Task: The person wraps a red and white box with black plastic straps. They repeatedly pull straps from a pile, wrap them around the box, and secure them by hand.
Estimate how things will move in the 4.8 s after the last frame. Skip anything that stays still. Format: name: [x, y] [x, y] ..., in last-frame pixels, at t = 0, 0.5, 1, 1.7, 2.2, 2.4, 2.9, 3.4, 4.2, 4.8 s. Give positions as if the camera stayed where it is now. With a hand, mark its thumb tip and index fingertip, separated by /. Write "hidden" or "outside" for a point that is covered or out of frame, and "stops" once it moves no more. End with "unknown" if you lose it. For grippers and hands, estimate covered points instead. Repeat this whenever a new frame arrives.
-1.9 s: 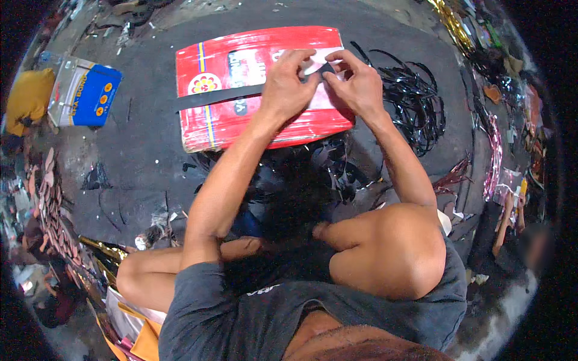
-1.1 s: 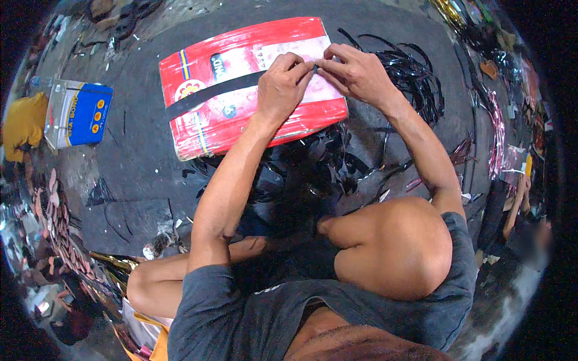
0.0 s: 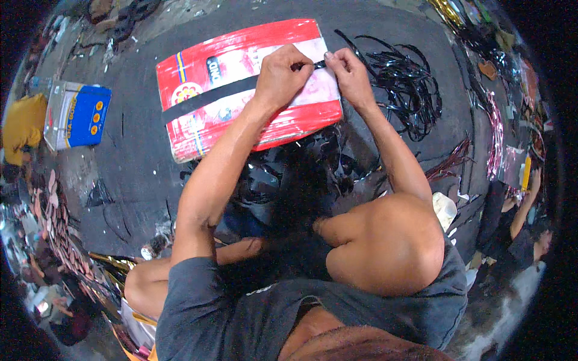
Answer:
black plastic strap: [235, 88] [242, 83] [247, 78] [329, 62] [333, 71] [339, 90] [344, 91] [357, 103] hidden hidden
black plastic strap: hidden hidden hidden hidden hidden hidden hidden hidden [319, 195] [195, 95]
left hand: [312, 67]/[309, 63] [327, 63]/[325, 60] [322, 63]/[321, 60] [328, 65]/[328, 62] [324, 63]/[324, 60] [324, 63]/[324, 60] [322, 70]/[329, 63] [338, 91]/[343, 78] [343, 148]/[336, 161] [81, 130]/[81, 117]
right hand: [323, 57]/[332, 62] [345, 53]/[336, 67] [328, 41]/[333, 45] [360, 58]/[355, 65] [337, 60]/[337, 68] [342, 73]/[344, 76] [350, 74]/[354, 78] [372, 85]/[375, 91] [338, 204]/[301, 122] [320, 118]/[316, 89]

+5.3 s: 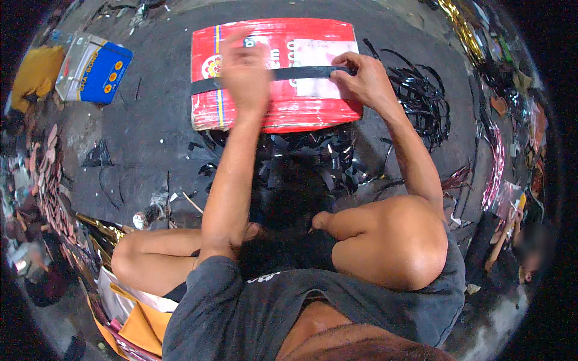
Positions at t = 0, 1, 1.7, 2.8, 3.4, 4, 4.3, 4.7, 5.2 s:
black plastic strap: [274, 75] [264, 73] [262, 73] [275, 67] [278, 64] [355, 69] [354, 67] [361, 102] [360, 106]
left hand: [261, 48]/[249, 30] [342, 73]/[338, 63] [340, 70]/[337, 65] [355, 66]/[353, 64] [354, 68]/[352, 64] [355, 65]/[354, 62] [351, 66]/[351, 63] [354, 68]/[353, 65] [344, 77]/[357, 68]
right hand: [333, 74]/[339, 64] [353, 74]/[352, 64] [350, 69]/[352, 64] [359, 63]/[353, 71] [359, 48]/[358, 54] [383, 88]/[386, 91] [359, 40]/[357, 45] [365, 84]/[365, 88] [370, 86]/[373, 92]

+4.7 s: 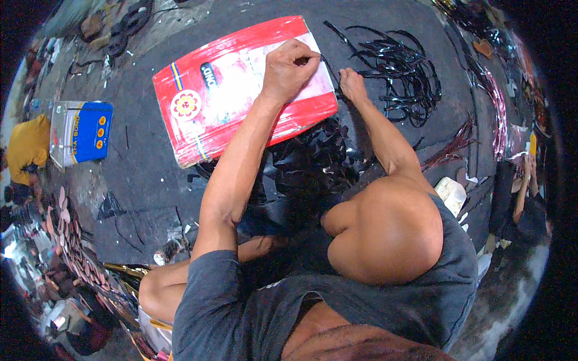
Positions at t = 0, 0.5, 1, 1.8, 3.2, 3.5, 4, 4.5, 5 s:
black plastic strap: [340, 88] [342, 91] [408, 91] hidden hidden hidden hidden hidden hidden
black plastic strap: hidden hidden hidden [298, 100] [295, 99] [294, 105] [277, 116] [255, 130] [233, 93]
left hand: [316, 59]/[314, 56] [308, 71]/[318, 58] [345, 136]/[352, 128] [251, 97]/[241, 84] [293, 167]/[280, 169] [297, 182]/[292, 180] [51, 240]/[52, 231] [190, 142]/[188, 148] [157, 100]/[151, 84]
right hand: [340, 68]/[342, 71] [346, 68]/[352, 72] [428, 55]/[428, 56] [329, 124]/[313, 117] [308, 161]/[305, 156] [309, 177]/[303, 172] [346, 156]/[349, 150] [308, 120]/[306, 122] [298, 59]/[296, 53]

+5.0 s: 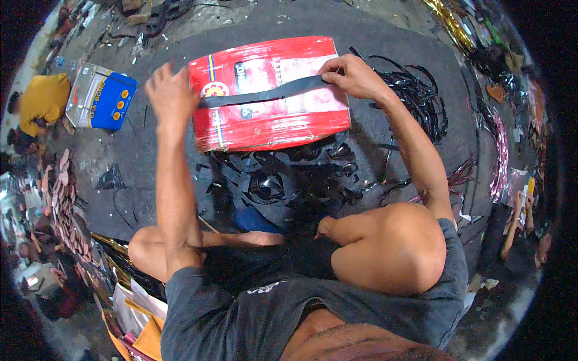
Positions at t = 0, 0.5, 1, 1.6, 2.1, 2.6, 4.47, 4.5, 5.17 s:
black plastic strap: [257, 97] [251, 98] [251, 97] [251, 97] [252, 95] [261, 96] [340, 82] [344, 83] [353, 105]
left hand: [187, 86]/[184, 70] [320, 87]/[317, 76] [317, 87]/[314, 81] [318, 87]/[315, 81] [319, 81]/[315, 79] [334, 82]/[331, 79] [339, 82]/[337, 79] stops
right hand: [322, 77]/[321, 72] [328, 85]/[327, 73] [329, 89]/[328, 80] [330, 85]/[329, 78] [326, 81]/[332, 69] [336, 74]/[343, 80] [344, 60]/[342, 64] [345, 64]/[342, 68] [359, 91]/[362, 96]

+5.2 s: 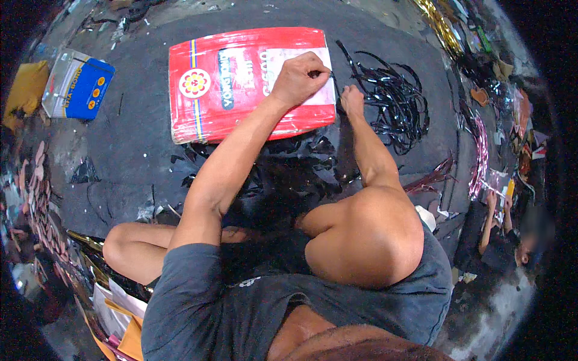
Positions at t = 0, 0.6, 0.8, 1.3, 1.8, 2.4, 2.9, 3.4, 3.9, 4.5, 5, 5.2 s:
black plastic strap: [339, 99] [350, 122] [354, 105] [355, 105] [319, 95] hidden hidden hidden hidden hidden hidden hidden
black plastic strap: hidden hidden hidden hidden hidden hidden hidden hidden [237, 107] [269, 83] [241, 71] [232, 78]
left hand: [329, 75]/[327, 73] [329, 78]/[329, 74] [333, 69]/[330, 62] [312, 120]/[308, 126] [257, 112]/[249, 126] [288, 180]/[287, 175] [314, 122]/[300, 102] [301, 190]/[309, 100] [144, 79]/[142, 74] [246, 78]/[243, 74] [142, 70]/[140, 56] [290, 65]/[290, 42]
right hand: [345, 86]/[348, 92] [362, 100]/[368, 103] [366, 80]/[368, 85] [407, 66]/[406, 69] [386, 58]/[387, 60] [428, 82]/[432, 70] [374, 105]/[384, 61] [351, 133]/[350, 122] [319, 168]/[313, 155] [289, 101]/[283, 109] [313, 68]/[315, 68] [306, 65]/[310, 50]

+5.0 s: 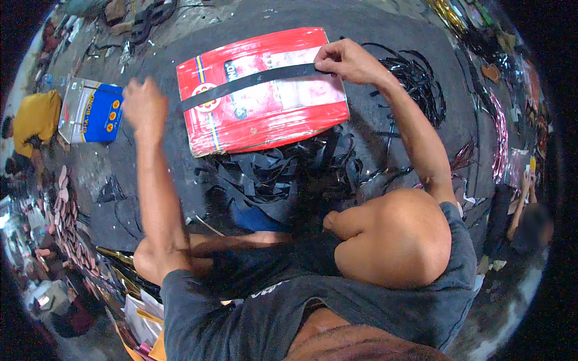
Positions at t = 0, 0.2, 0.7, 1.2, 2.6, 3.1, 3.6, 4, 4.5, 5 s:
black plastic strap: [248, 80] [240, 88] [248, 82] [247, 82] [254, 86] [258, 82] [279, 73] [333, 66] [334, 67] [351, 97]
left hand: [151, 92]/[147, 79] [295, 68]/[290, 45] [321, 71]/[318, 60] [321, 71]/[318, 64] [329, 68]/[325, 65] [334, 67]/[331, 64] stops
right hand: [319, 67]/[320, 67] [311, 65]/[312, 49] [331, 67]/[331, 57] [333, 69]/[331, 61] [336, 61]/[337, 68] [337, 42]/[339, 51] [346, 80]/[352, 83] [359, 65]/[358, 72] [339, 55]/[338, 62] [354, 80]/[357, 86]

